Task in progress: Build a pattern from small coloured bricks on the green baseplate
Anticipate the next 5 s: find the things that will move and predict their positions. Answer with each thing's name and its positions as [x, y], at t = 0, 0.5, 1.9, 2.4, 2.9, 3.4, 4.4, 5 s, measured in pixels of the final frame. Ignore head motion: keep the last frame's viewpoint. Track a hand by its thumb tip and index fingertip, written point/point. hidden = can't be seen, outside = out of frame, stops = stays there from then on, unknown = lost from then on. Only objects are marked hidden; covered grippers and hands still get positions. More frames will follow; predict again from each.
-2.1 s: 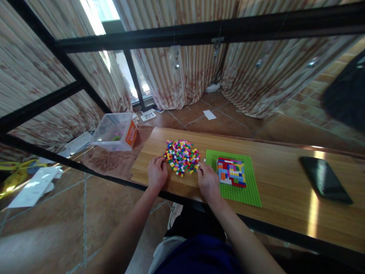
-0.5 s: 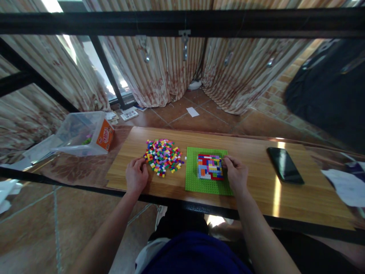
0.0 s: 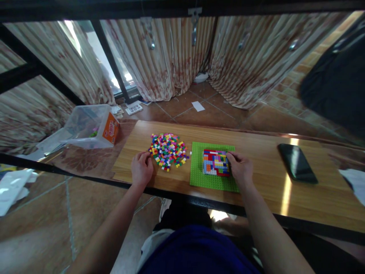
small yellow brick: [184, 161] [184, 161] [198, 166] [216, 158] [236, 162] [227, 156] [226, 157] [223, 155]
right hand: [227, 153]/[225, 154] [228, 153]/[225, 154] [201, 165]/[198, 165] [218, 160]/[215, 161] [238, 164]/[235, 163] [231, 159]/[226, 158] [228, 159]/[224, 159] [228, 158]/[221, 157]

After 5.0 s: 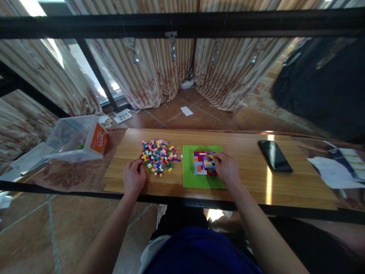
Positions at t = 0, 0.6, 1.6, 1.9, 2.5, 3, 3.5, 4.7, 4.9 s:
right hand: [216, 158]/[210, 158] [214, 157]/[210, 159] [213, 155]/[214, 154] [212, 154]/[212, 153] [223, 152]/[219, 152] [223, 162]/[219, 162] [223, 165]/[219, 164] [217, 158]/[214, 155] [218, 156]/[216, 155]

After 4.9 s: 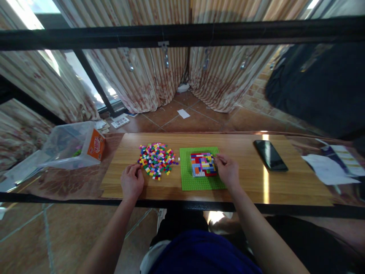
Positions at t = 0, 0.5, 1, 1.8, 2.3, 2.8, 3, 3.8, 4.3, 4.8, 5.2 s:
small purple brick: [176, 163] [176, 163] [176, 163] [175, 163] [190, 170] [212, 161] [209, 159] [209, 159] [209, 158] [209, 158] hidden
right hand: [215, 158]/[213, 157] [212, 155]/[212, 156] [214, 155]/[212, 157] [178, 165]/[176, 164] [191, 171]/[188, 171] [215, 163]/[210, 161] [211, 161]/[208, 161] [210, 160]/[208, 160] [209, 160]/[208, 159] [209, 159]/[209, 159] [212, 156]/[211, 155]

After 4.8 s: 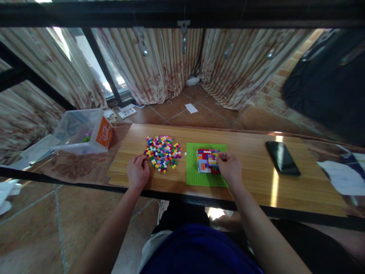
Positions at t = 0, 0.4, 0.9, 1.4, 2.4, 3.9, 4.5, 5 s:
small white brick: [185, 154] [185, 154] [185, 154] [187, 151] [216, 155] hidden hidden hidden
right hand: [216, 156]/[217, 156] [221, 153]/[220, 152] [185, 154]/[186, 157] [189, 152]/[185, 153] [218, 157]/[215, 157] [202, 156]/[199, 156] [183, 158]/[179, 155] [181, 160]/[177, 160]

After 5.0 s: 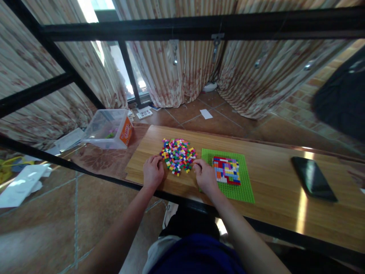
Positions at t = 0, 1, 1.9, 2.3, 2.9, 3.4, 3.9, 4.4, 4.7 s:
small pink brick: [193, 164] [193, 159] [227, 170] [240, 168] [236, 166] [237, 164] hidden hidden hidden
right hand: [196, 165]/[192, 164] [195, 162]/[191, 160] [229, 172]/[224, 169] [242, 170]/[238, 168] [236, 167]/[234, 167] [233, 166]/[237, 165] [246, 161]/[248, 165] [201, 165]/[197, 164] [194, 162]/[192, 162]

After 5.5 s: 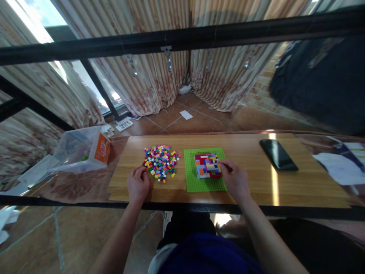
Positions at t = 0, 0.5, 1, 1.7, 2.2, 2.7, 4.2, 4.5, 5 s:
small yellow brick: [173, 175] [173, 175] [173, 175] [173, 175] [173, 175] [173, 176] [214, 161] stops
right hand: [219, 164]/[215, 164] [219, 161]/[216, 161] [219, 160]/[217, 160] [218, 159]/[216, 161] [221, 158]/[218, 159] [175, 179]/[173, 177] [215, 164]/[213, 163] stops

